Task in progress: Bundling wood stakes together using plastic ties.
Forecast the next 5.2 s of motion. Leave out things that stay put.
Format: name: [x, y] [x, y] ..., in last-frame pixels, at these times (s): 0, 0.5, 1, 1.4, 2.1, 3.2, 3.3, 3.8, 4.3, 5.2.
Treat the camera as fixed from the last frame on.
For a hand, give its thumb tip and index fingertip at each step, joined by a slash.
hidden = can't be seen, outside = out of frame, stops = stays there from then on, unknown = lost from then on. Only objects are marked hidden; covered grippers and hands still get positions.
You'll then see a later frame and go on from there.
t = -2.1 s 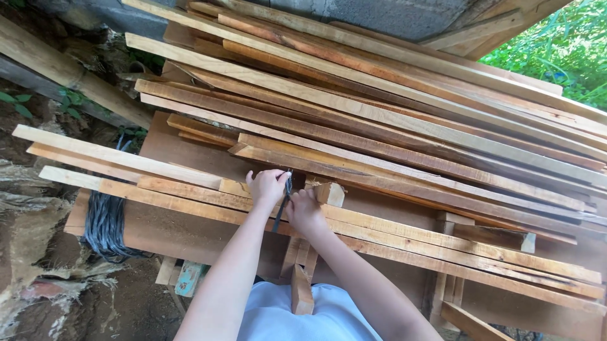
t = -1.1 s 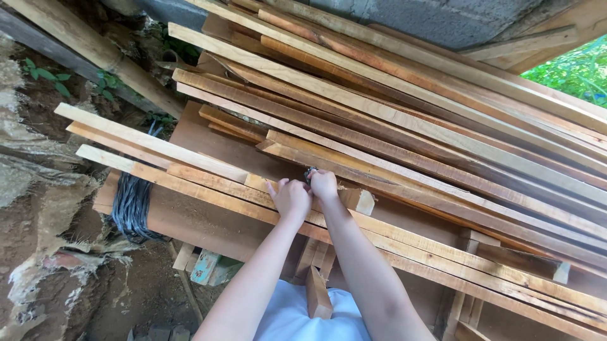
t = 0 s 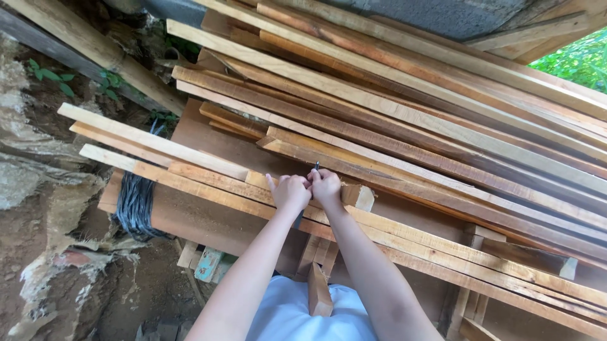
black plastic tie: [309, 186] [302, 200] stops
black plastic tie: hidden hidden hidden hidden hidden [145, 234] [148, 235] [238, 226] [388, 263] [465, 250]
left hand: [313, 186]/[308, 188] [302, 235]/[298, 200] [291, 234]/[300, 199] [287, 243]/[293, 211] [120, 222]/[124, 219] [109, 209]/[110, 207] [109, 210]/[109, 207] [124, 216]/[122, 215] [325, 229]/[326, 224] [434, 300]/[431, 245]
right hand: [313, 171]/[308, 179] [300, 235]/[313, 203] [304, 241]/[307, 206] [295, 238]/[304, 207] [131, 232]/[138, 222] [125, 184]/[139, 191] [120, 188]/[130, 195] [219, 196]/[216, 197] [383, 245]/[374, 241] [467, 269]/[467, 266]

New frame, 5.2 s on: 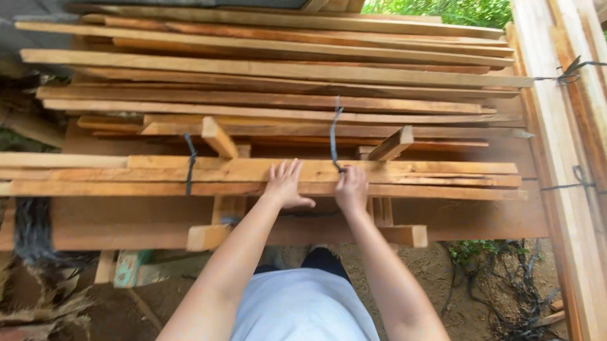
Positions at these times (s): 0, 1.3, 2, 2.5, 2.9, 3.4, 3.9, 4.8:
black plastic tie: [336, 159] [325, 163] [308, 151] [314, 139] [304, 163] [317, 183] [315, 237] [317, 179]
left hand: [313, 205]/[301, 163] [305, 218]/[312, 175] [305, 213]/[311, 173] [320, 207]/[314, 170] [306, 170]/[308, 177] [316, 229]/[309, 235] [303, 189]/[303, 188] [322, 187]/[314, 194]
right hand: [343, 175]/[342, 172] [336, 181]/[336, 177] [319, 169]/[324, 174] [324, 159]/[320, 161] [316, 194]/[314, 191] [318, 198]/[314, 206] [317, 215]/[318, 220] [316, 221]/[315, 222]

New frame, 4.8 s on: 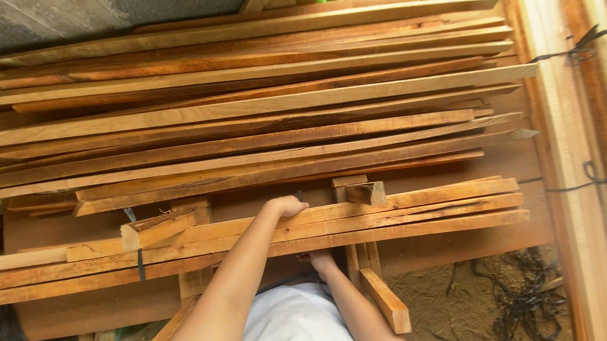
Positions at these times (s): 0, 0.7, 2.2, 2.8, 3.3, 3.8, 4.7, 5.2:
black plastic tie: [300, 196] [299, 204] [307, 200] [309, 208] [312, 208] [322, 205] [322, 210] [313, 214]
left hand: [306, 206]/[298, 211] [296, 207]/[297, 204] [303, 207]/[307, 204] [299, 207]/[301, 208] [299, 206]/[301, 203] [291, 183]/[298, 185] [302, 182]/[313, 185] [307, 183]/[301, 180]
right hand: [302, 246]/[302, 243] [310, 251]/[304, 258] [285, 165]/[287, 171] [304, 220]/[309, 214] [311, 223]/[327, 197] [316, 215]/[330, 203] [322, 204]/[320, 200] [309, 206]/[306, 208]

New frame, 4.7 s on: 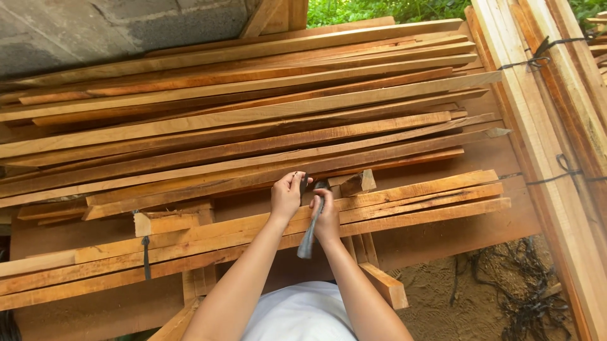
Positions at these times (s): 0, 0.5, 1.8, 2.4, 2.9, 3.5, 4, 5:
black plastic tie: [318, 201] [309, 208] [307, 191] [303, 197] stops
left hand: [297, 174]/[308, 177] [302, 178]/[297, 178] [314, 186]/[310, 194] [307, 205]/[306, 199] [304, 204]/[304, 200] [307, 196]/[304, 203] [299, 191]/[303, 199] [302, 202]/[299, 211]
right hand: [317, 196]/[315, 193] [305, 199]/[302, 202] [304, 200]/[300, 204] [313, 194]/[308, 198] [310, 209]/[304, 199] [308, 210]/[307, 205] [297, 216]/[301, 225] [308, 203]/[306, 210]

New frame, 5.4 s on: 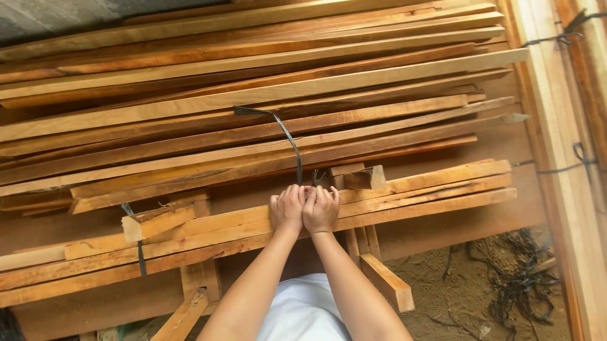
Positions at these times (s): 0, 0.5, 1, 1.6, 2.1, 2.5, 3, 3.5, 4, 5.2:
black plastic tie: [302, 184] [302, 197] [306, 195] [308, 198] [309, 201] stops
left hand: [304, 187]/[300, 197] [300, 177]/[296, 186] [305, 182]/[310, 189] [302, 172]/[310, 178] [316, 205]/[315, 199] [315, 201]/[313, 198] [309, 170]/[315, 176] [308, 181]/[312, 179] [304, 175]/[308, 174] [310, 175]/[316, 180]
right hand: [309, 188]/[309, 197] [300, 207]/[304, 218] [304, 206]/[307, 217] [306, 217]/[309, 223] [306, 219]/[308, 222] [305, 218]/[307, 221] [306, 216]/[308, 220] stops

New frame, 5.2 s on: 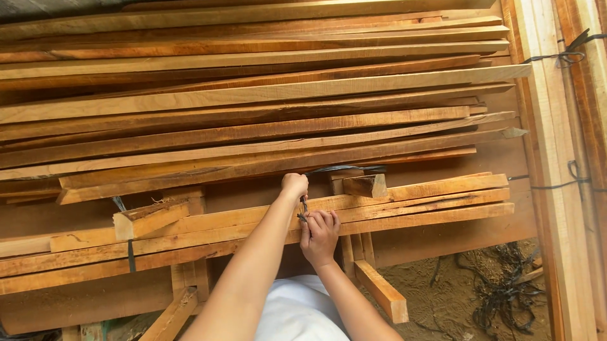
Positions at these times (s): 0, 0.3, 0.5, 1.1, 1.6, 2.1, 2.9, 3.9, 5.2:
black plastic tie: [304, 207] [304, 202] [304, 202] [303, 201] [302, 195] [310, 194] [307, 197] [308, 203] [305, 212]
left hand: [303, 178]/[309, 183] [299, 183]/[303, 184] [297, 180]/[302, 182] [290, 171]/[298, 175] [292, 175]/[297, 176] [301, 202]/[317, 190] [303, 200]/[300, 193] [303, 207]/[302, 205] [296, 199]/[295, 199]
right hand: [301, 219]/[303, 225] [303, 212]/[299, 222] [301, 210]/[299, 224] [313, 203]/[303, 206] [301, 200]/[305, 201] [306, 196]/[304, 202] [304, 198]/[301, 202] [307, 207]/[304, 205] [311, 225]/[305, 223]

